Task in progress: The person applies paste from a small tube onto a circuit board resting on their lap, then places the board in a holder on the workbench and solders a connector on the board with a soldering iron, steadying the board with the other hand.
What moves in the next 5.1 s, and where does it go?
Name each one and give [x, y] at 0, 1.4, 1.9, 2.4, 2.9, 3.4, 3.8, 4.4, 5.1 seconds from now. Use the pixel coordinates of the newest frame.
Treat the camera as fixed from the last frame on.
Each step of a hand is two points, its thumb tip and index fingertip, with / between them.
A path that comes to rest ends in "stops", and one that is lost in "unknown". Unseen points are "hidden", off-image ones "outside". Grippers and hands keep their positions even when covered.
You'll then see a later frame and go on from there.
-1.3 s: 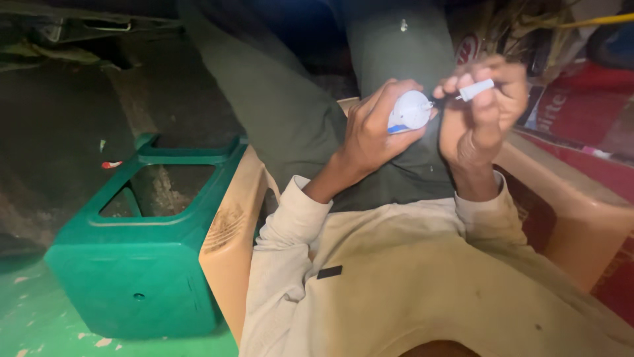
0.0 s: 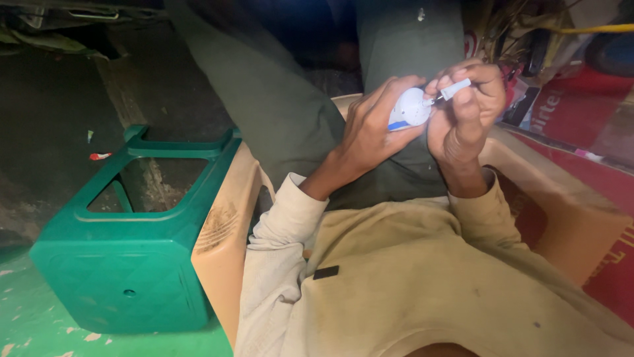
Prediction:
white and blue paste tube: [407, 110] [397, 102] stops
small white tube cap with pin: [456, 89] [442, 84] [446, 84] [447, 85] [451, 85] [472, 94] [445, 82] stops
left hand: [423, 122]/[418, 79] [409, 116]/[404, 76] [413, 115]/[408, 77] [412, 118]/[406, 78] [412, 116]/[407, 77] [413, 110]/[404, 76] [409, 113]/[403, 77] stops
right hand: [463, 93]/[464, 79] [445, 85]/[449, 72] [451, 86]/[455, 70] [450, 86]/[456, 72] [453, 88]/[460, 73] [481, 98]/[490, 82] [451, 86]/[453, 74] stops

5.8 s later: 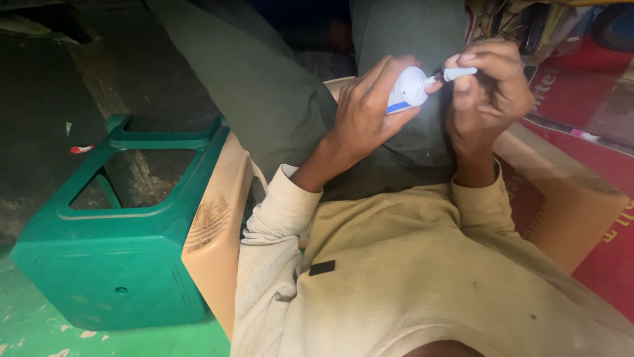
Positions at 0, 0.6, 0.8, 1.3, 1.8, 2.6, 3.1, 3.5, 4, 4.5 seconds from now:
white and blue paste tube: [406, 90] [410, 90] [410, 91] [405, 94] [408, 95] [412, 130] [402, 134] [408, 131] [414, 130] [417, 128]
small white tube cap with pin: [459, 72] [463, 72] [461, 75] [457, 73] [465, 75] [486, 120] [462, 157] [462, 149] [467, 146] [467, 143]
left hand: [417, 106]/[415, 65] [421, 107]/[418, 66] [421, 109]/[418, 69] [418, 106]/[411, 70] [420, 109]/[415, 73] [428, 132]/[424, 99] [423, 136]/[416, 106] [424, 132]/[421, 100] [431, 130]/[427, 97] [433, 131]/[430, 96]
right hand: [461, 76]/[465, 60] [465, 77]/[470, 60] [462, 79]/[469, 62] [460, 78]/[463, 63] [466, 81]/[475, 65] [490, 122]/[499, 107] [468, 170]/[474, 144] [467, 158]/[479, 135] [471, 157]/[483, 135] [470, 151]/[481, 130]

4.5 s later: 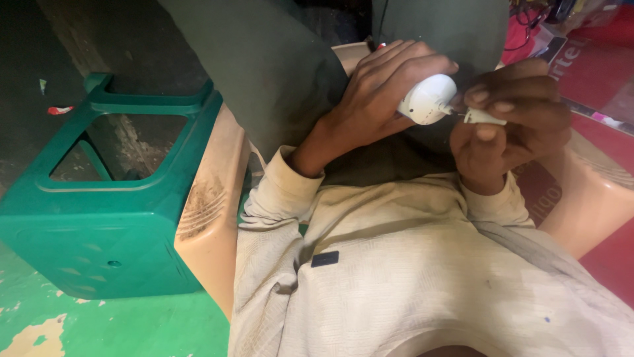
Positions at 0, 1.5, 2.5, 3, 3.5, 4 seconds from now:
white and blue paste tube: [426, 99] [424, 50] [424, 42] [425, 43] [423, 42] [437, 46]
small white tube cap with pin: [483, 118] [492, 33] [484, 21] [477, 20] [453, 26] [463, 34]
left hand: [443, 103]/[445, 62] [434, 62]/[430, 17] [434, 56]/[430, 13] [431, 61]/[427, 11] [430, 60]/[427, 9] [443, 64]/[438, 11]
right hand: [487, 128]/[501, 104] [496, 36]/[507, 18] [482, 19]/[490, 7] [476, 18]/[480, 8] [456, 23]/[467, 16] [466, 39]/[482, 18]

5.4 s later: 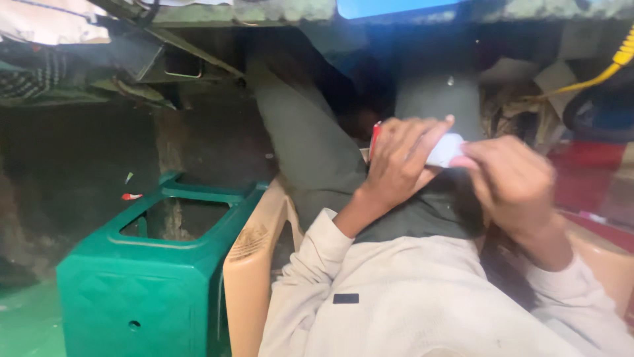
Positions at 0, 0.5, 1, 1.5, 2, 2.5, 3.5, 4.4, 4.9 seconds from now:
blue and green toothbrush: hidden outside outside outside outside outside [509, 34] [504, 82] [521, 68]
circuit board clamped in blue holder: [396, 7] [396, 7] [396, 7] [396, 7] outside outside outside outside outside
left hand: [441, 163]/[435, 120] [382, 120]/[341, 86] [371, 120]/[363, 101] outside outside [419, 17]/outside [406, 48]/outside [424, 57]/outside [427, 62]/outside

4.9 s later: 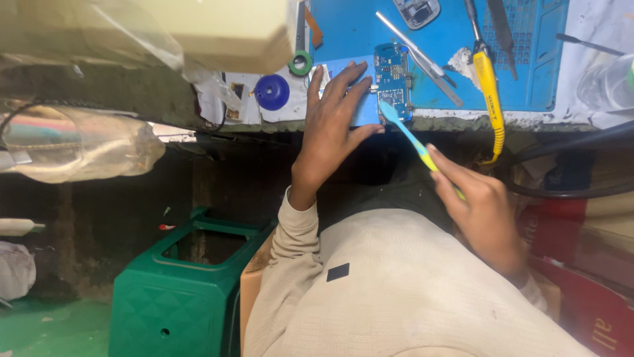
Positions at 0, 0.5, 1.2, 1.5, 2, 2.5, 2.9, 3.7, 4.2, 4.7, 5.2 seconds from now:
blue and green toothbrush: [418, 147] [424, 130] [421, 127] [427, 127] [471, 92] [509, 70] [544, 50] stops
circuit board clamped in blue holder: [376, 87] [378, 90] [382, 87] [382, 88] [394, 90] [414, 82] [402, 88] stops
yellow soldering iron: [485, 75] [485, 75] [485, 75] [485, 75] [485, 75] [485, 75] [520, 81] [505, 167] [386, 84] [354, 48] [555, 45]
left hand: [383, 133]/[369, 79] [383, 133]/[373, 78] [387, 129]/[377, 73] [386, 128]/[379, 74] [373, 126]/[390, 62] [388, 98]/[407, 57] [391, 131]/[390, 114] [513, 166]/[510, 149] [373, 134]/[376, 130] [356, 169]/[322, 147] [350, 172]/[322, 155]
right hand: [433, 174]/[431, 141] [437, 158]/[438, 126] [432, 148]/[433, 116] [442, 154]/[446, 125] [475, 117]/[477, 94] [520, 66]/[528, 56] [507, 101]/[520, 86] [487, 180]/[517, 142] [377, 62]/[390, 42] [329, 42]/[318, 26] [598, 93]/[566, 87]

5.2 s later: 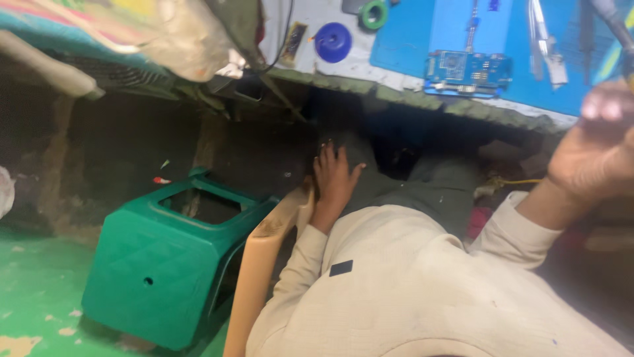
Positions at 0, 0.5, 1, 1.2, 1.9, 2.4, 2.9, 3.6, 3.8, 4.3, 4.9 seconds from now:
circuit board clamped in blue holder: [470, 61] [470, 61] [476, 75] [477, 77] [478, 80] [478, 81] [478, 81] [476, 79] [474, 80] stops
yellow soldering iron: [624, 55] outside [567, 223] [571, 211] [562, 208] [572, 203] [576, 200] [594, 197] [589, 195] [583, 195] [598, 175]
left hand: [366, 158]/[343, 136] [389, 137]/[389, 128] [447, 86]/[456, 54] [449, 94]/[456, 56] [456, 105]/[461, 59] [457, 107]/[460, 61] stops
right hand: outside/[607, 110] outside [540, 222]/[567, 204] [542, 203]/[566, 190] [537, 199]/[557, 189] [544, 198]/[564, 187] [546, 196]/[565, 188] [577, 200]/[595, 188] [569, 198]/[590, 187] [559, 195]/[581, 186] [577, 190]/[593, 178]

